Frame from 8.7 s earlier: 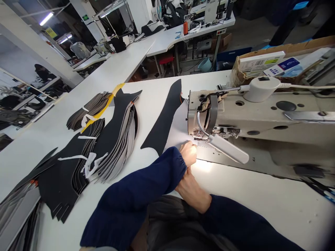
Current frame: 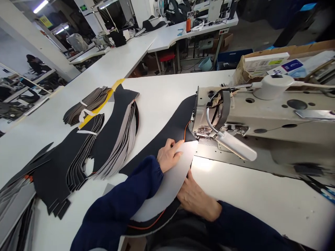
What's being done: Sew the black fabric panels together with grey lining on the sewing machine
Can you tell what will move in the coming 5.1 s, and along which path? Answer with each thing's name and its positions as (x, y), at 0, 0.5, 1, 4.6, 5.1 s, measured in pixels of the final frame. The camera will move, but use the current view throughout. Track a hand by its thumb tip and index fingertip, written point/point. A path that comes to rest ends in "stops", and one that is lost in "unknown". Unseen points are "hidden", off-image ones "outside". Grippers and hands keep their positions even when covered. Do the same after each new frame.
curved grey lining piece: (166, 183) (169, 180) (171, 180) (170, 189) (171, 192)
left hand: (180, 153)/(182, 143) (190, 150)/(189, 141) (192, 149)/(192, 142) (196, 158)/(197, 144) (191, 154)/(196, 143)
right hand: (177, 196)/(173, 189) (175, 196)/(171, 186) (176, 192)/(173, 183) (189, 208)/(182, 196) (191, 194)/(185, 186)

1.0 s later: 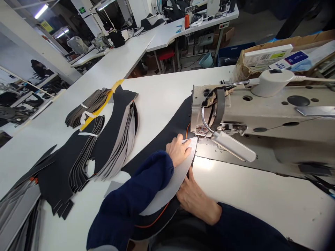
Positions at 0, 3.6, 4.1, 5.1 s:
curved grey lining piece: (170, 180) (170, 190) (171, 192) (177, 194)
left hand: (191, 148)/(191, 141) (196, 157)/(196, 143) (190, 153)/(196, 142) (196, 162)/(197, 146)
right hand: (176, 192)/(173, 183) (188, 209)/(181, 197) (190, 194)/(184, 186) (221, 151)/(216, 148)

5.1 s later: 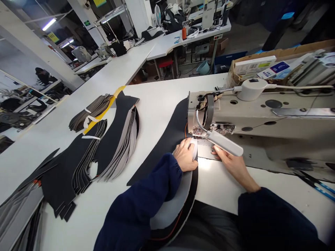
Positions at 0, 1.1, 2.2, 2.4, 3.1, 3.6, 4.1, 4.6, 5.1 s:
black fabric panel with orange piping: (166, 145) (166, 145) (165, 140) (165, 138) (166, 127) (166, 124) (164, 123) (162, 121) (161, 121)
curved grey lining piece: (177, 192) (178, 190) (179, 149) (179, 146) (178, 141) (179, 139) (178, 134) (178, 129) (178, 127)
left hand: (194, 161)/(195, 146) (193, 162)/(195, 147) (191, 166)/(191, 161) (190, 162)/(191, 157) (190, 157)/(193, 154) (188, 158)/(191, 156) (189, 157)/(190, 152) (190, 155)/(190, 154) (188, 156)/(187, 155)

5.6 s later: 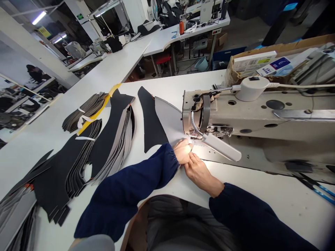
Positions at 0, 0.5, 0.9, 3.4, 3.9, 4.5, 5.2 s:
black fabric panel with orange piping: (152, 123) (150, 125) (150, 125) (148, 121) (137, 131) (155, 151) (152, 166)
curved grey lining piece: (172, 125) (170, 124) (169, 124) (169, 115) (155, 151) (161, 204) (148, 232)
blue thread snips: (319, 190) (319, 190) (319, 190) hidden hidden (232, 183) (200, 175)
left hand: (188, 155)/(190, 151) (182, 155)/(185, 152) (184, 155)/(187, 154) (189, 147)/(187, 148) (155, 177)/(151, 175) (183, 160)/(183, 148) (176, 186)/(180, 177)
right hand: (188, 163)/(184, 158) (191, 160)/(188, 152) (197, 162)/(192, 157) unknown

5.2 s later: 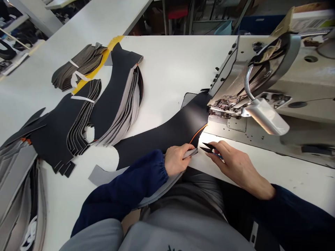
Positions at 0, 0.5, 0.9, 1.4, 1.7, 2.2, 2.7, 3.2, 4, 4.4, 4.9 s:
black fabric panel with orange piping: (165, 136) (163, 137) (163, 138) (175, 131) (172, 151) (167, 149) (167, 147) (163, 148) (166, 163) (167, 162) (177, 158)
curved grey lining piece: (160, 190) (161, 189) (161, 190) (156, 189) (155, 188) (161, 188) (161, 197) (160, 187) (167, 195) (167, 198) (172, 194)
blue thread snips: (214, 150) (210, 152) (213, 148) (201, 166) (194, 161) (209, 144) (191, 150) (184, 151) (200, 147) (203, 146) (215, 141)
left hand: (189, 157)/(194, 150) (187, 157)/(194, 152) (193, 158)/(194, 154) (199, 148)/(206, 145) (197, 146)/(199, 144) (193, 140)/(190, 135) unknown
right hand: (210, 153)/(209, 147) (209, 154)/(210, 151) (212, 152)/(214, 150) (196, 167)/(196, 155) (198, 165)/(190, 157) (203, 148)/(201, 149) (197, 136)/(178, 140) (181, 156)/(181, 147) (200, 148)/(199, 156) (204, 145)/(200, 153) (216, 140)/(207, 149)

